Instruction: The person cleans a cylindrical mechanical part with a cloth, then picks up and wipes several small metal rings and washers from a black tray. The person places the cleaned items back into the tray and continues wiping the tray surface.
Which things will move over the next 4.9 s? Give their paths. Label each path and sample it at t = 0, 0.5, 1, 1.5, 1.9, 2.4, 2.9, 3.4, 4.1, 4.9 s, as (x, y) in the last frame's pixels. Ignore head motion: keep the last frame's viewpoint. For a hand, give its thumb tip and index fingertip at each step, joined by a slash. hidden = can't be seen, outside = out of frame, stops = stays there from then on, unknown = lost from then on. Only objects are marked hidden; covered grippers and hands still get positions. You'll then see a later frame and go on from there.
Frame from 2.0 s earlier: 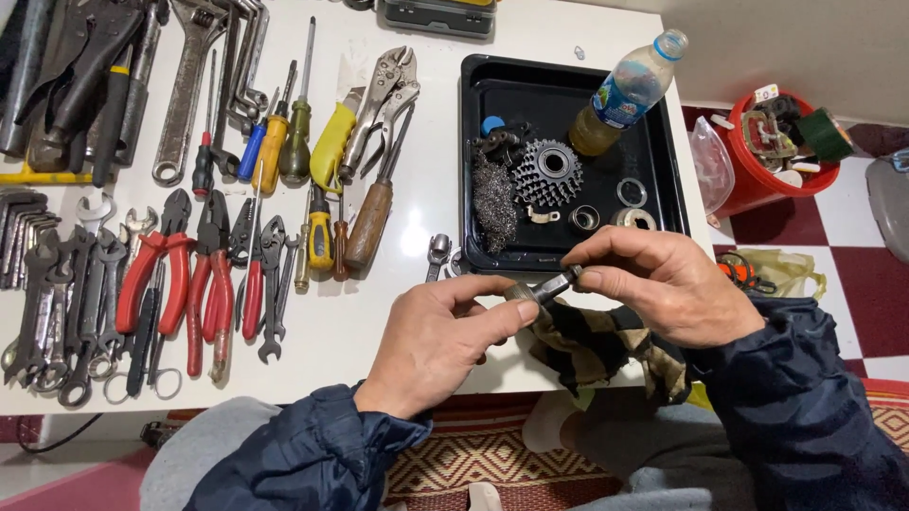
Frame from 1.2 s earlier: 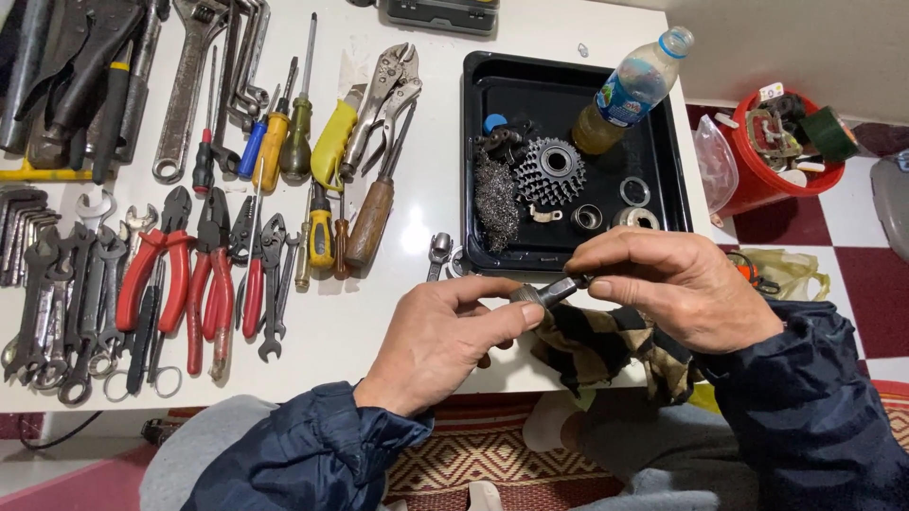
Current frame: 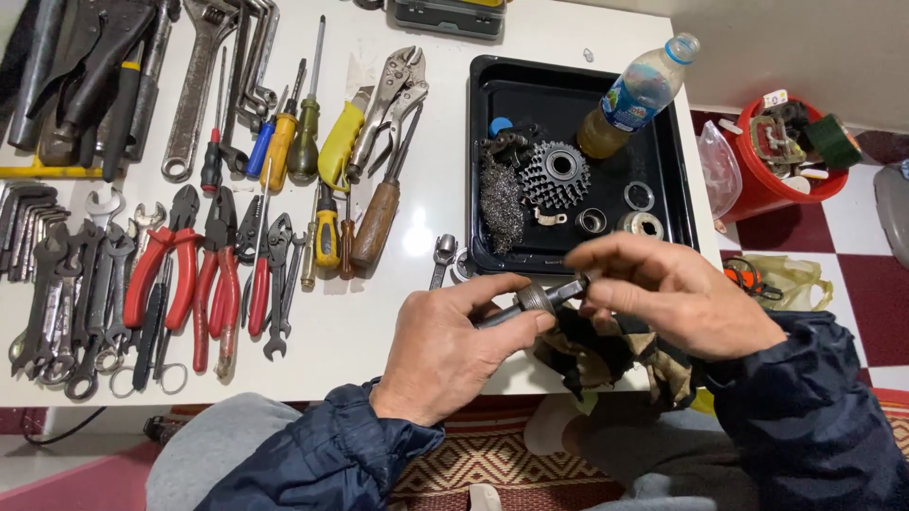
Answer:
steel axle spindle: (533, 299) (533, 298) (536, 300) (533, 297) (534, 296) (535, 301) (559, 322) (569, 322) (564, 336) (561, 327)
black and tan rag: (589, 352) (589, 352) (589, 352) (589, 352) (589, 352) (574, 341) (621, 294) (590, 379) (577, 310) (587, 337)
left hand: (546, 318)/(539, 292) (545, 316)/(537, 293) (549, 318)/(540, 288) (544, 315)/(532, 285) (544, 316)/(535, 284) (529, 314)/(518, 302) (549, 335)/(541, 354) (556, 339)/(533, 333) (557, 347)/(553, 357) (553, 343)/(539, 333)
right hand: (596, 293)/(567, 265) (585, 285)/(570, 293) (588, 265)/(619, 298) (577, 268)/(599, 303) (583, 271)/(578, 296) (568, 367)/(575, 319) (637, 329)/(635, 305) (611, 308)/(597, 299) (614, 318)/(616, 323) (610, 295)/(603, 297)

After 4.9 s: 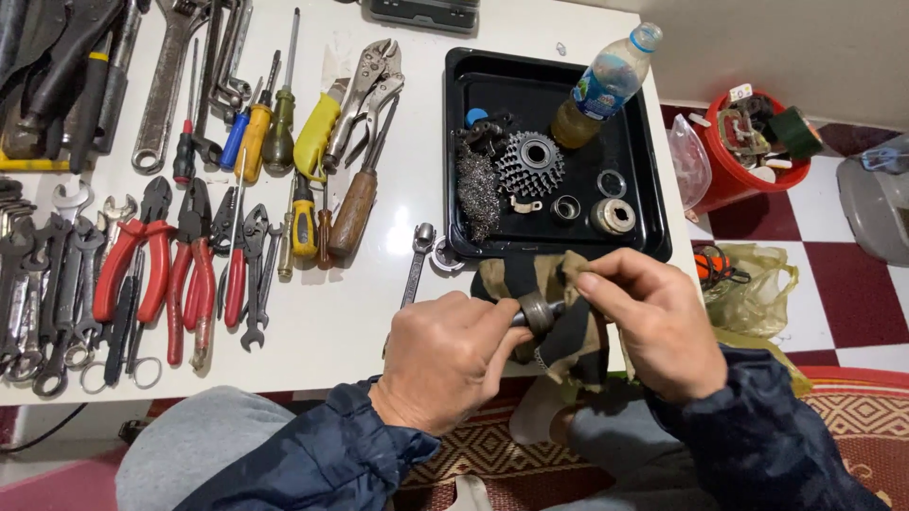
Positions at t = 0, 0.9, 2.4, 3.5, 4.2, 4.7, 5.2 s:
steel axle spindle: (534, 312) (529, 322) (523, 302) (533, 300) (535, 310) (386, 273) (383, 270)
black and tan rag: (558, 319) (522, 294) (591, 273) (542, 296) (544, 329) (589, 296) (550, 295)
left hand: (525, 327)/(511, 317) (522, 335)/(522, 330) (518, 319)/(511, 287) (526, 302)/(532, 299) (519, 323)/(538, 315) (391, 292)/(381, 263) (383, 297)/(362, 266)
right hand: (580, 280)/(574, 283) (561, 320)/(553, 313) (659, 259)/(662, 248) (568, 287)/(582, 263) (579, 298)/(584, 274) (647, 260)/(665, 247) (564, 309)/(564, 276)

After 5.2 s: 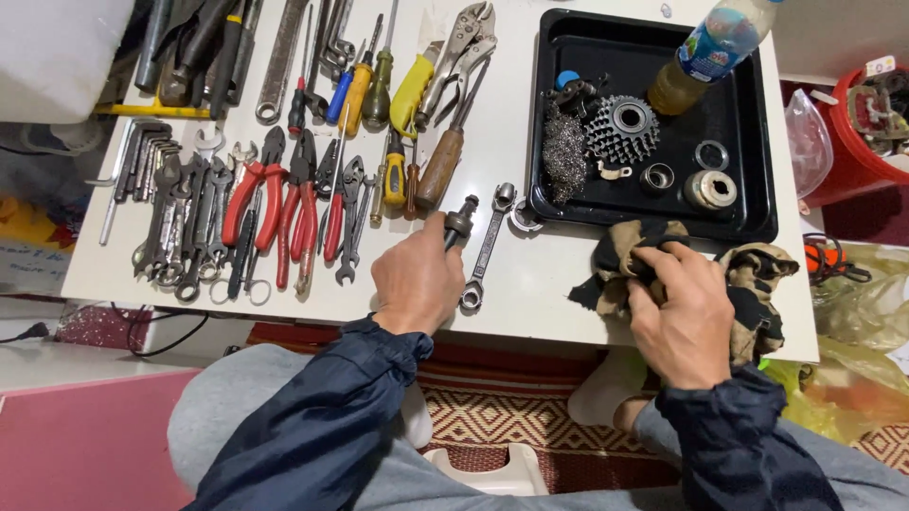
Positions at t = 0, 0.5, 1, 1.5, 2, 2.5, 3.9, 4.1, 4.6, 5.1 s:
steel axle spindle: (456, 227) (463, 214) (488, 226) stops
black and tan rag: (625, 263) (570, 268) (651, 247) (644, 246) (649, 233) (656, 223) (555, 221) (582, 237) (573, 252) (653, 258)
threaded steel bearing cup: (525, 216) (525, 216) (525, 216) hidden hidden hidden (519, 174) (521, 174) (538, 187) (543, 184)
black tray: (652, 126) (652, 126) (652, 126) (658, 122) (663, 111) stops
left hand: (454, 253)/(437, 222) (450, 244)/(441, 210) (537, 257)/(517, 217) (579, 226)/(582, 180) (585, 205)/(582, 171) (556, 190)/(553, 156) (541, 195)/(527, 152) (542, 198)/(527, 151) (554, 208)/(543, 164) (557, 209)/(548, 163)
right hand: (636, 283)/(640, 248) (574, 285)/(568, 262) (611, 270)/(642, 246) (615, 258)/(639, 233) (620, 245)/(643, 218) (623, 238)/(637, 217) (513, 260)/(511, 235) (557, 278)/(552, 250) (545, 296)/(536, 273) (622, 244)/(633, 218)

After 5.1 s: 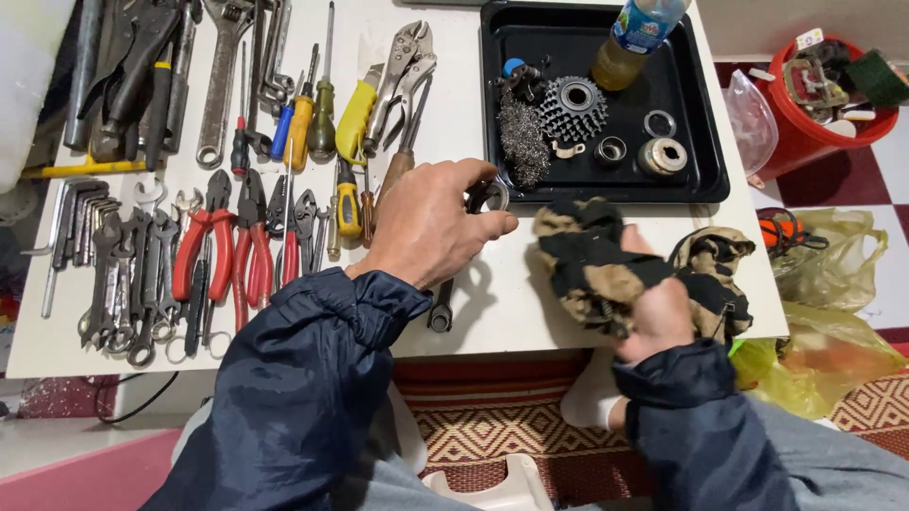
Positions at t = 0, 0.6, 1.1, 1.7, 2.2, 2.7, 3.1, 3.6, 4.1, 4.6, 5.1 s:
black and tan rag: (594, 265) (598, 250) (620, 265) stops
tan and black rag: (714, 278) (714, 278) (713, 272) (785, 292) (657, 261) (714, 289) (713, 274) stops
threaded steel bearing cup: (489, 196) (507, 202) (574, 231) (608, 241) (622, 244) (638, 248) (650, 265) (605, 224) (587, 233) (598, 246) (594, 247)
round beige metal cap: (663, 156) (663, 156) (663, 156) (663, 156) (663, 156) (663, 156) (663, 156) (663, 156) (662, 160) (663, 154) (671, 123)
left hand: (505, 220)/(492, 174) (531, 221)/(510, 182) (577, 194)/(577, 216) (612, 202)/(614, 222) (632, 219)/(627, 256) (666, 279)/(635, 186) (654, 304)/(664, 202) (640, 232)/(607, 198) (580, 194)/(595, 228) (595, 208)/(605, 236) (593, 212)/(604, 235)
right hand: (577, 246)/(584, 218) (599, 214)/(606, 201) (704, 254)/(742, 227) (805, 276)/(825, 244) (642, 275)/(674, 219) (749, 276)/(775, 233) (691, 269)/(642, 253) (713, 216)/(715, 197) (645, 176)/(675, 137) (654, 169)/(677, 125) (663, 132)/(690, 95)

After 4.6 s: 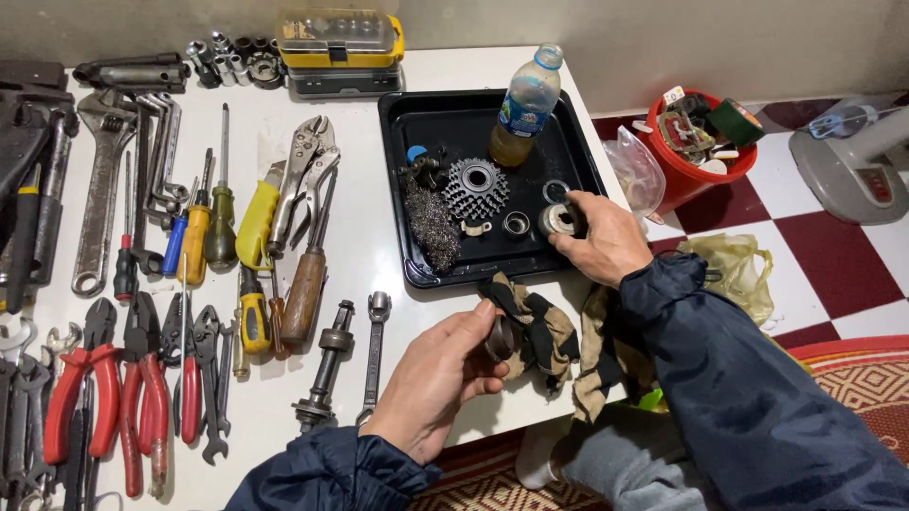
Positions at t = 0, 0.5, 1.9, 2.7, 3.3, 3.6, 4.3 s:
threaded steel bearing cup: (500, 336) (497, 338) (485, 337) (490, 341) (487, 345) (467, 336) hidden
thin notched lock ring: (555, 190) hidden (564, 192) hidden hidden hidden (454, 316)
round beige metal cap: (560, 220) (562, 191) (550, 243) stops
left hand: (490, 302)/(507, 323) (490, 305)/(506, 323) (477, 299)/(492, 326) (483, 310)/(492, 337) (477, 306)/(496, 326) (448, 301)/(476, 316) (422, 285)/(452, 292)
right hand: (553, 236)/(568, 193) (556, 200)/(574, 164) (547, 203)/(561, 177) (542, 200)/(517, 187) (508, 237)/(508, 204) (501, 232)/(501, 203) (453, 360)/(452, 341)

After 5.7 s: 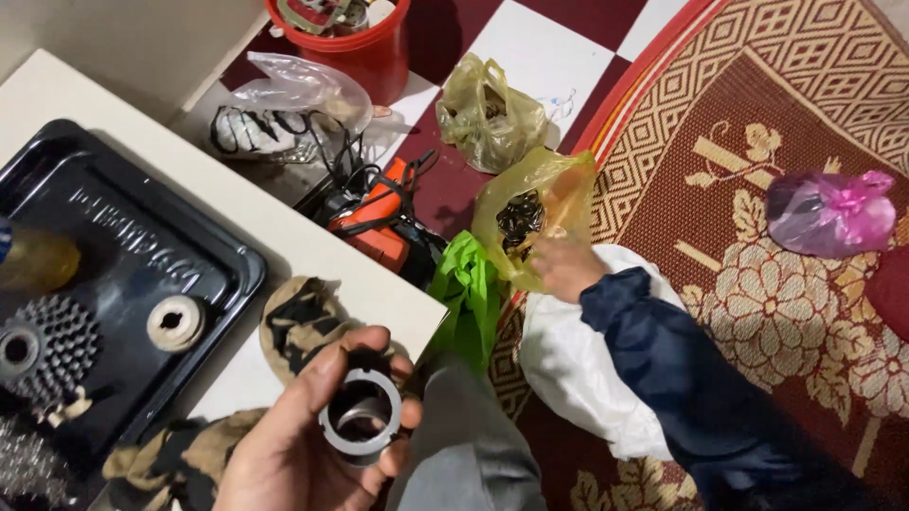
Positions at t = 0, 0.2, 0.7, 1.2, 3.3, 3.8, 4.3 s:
threaded steel bearing cup: (361, 426) (378, 406) (391, 404) (405, 355) hidden hidden hidden
thin notched lock ring: (361, 412) (377, 395) (390, 395) (407, 346) hidden hidden hidden
small dark metal ring: (364, 423) (379, 402) (390, 403) hidden hidden hidden hidden
left hand: (330, 358)/(383, 337) (349, 336)/(396, 328) (363, 334)/(408, 337) (381, 306)/(413, 294) outside outside outside
right hand: (538, 281)/(536, 276) (516, 295)/(514, 297) (512, 258)/(519, 230) (507, 245)/(496, 232) (507, 209)/(528, 201) (476, 232)/(473, 211) (41, 459)/outside

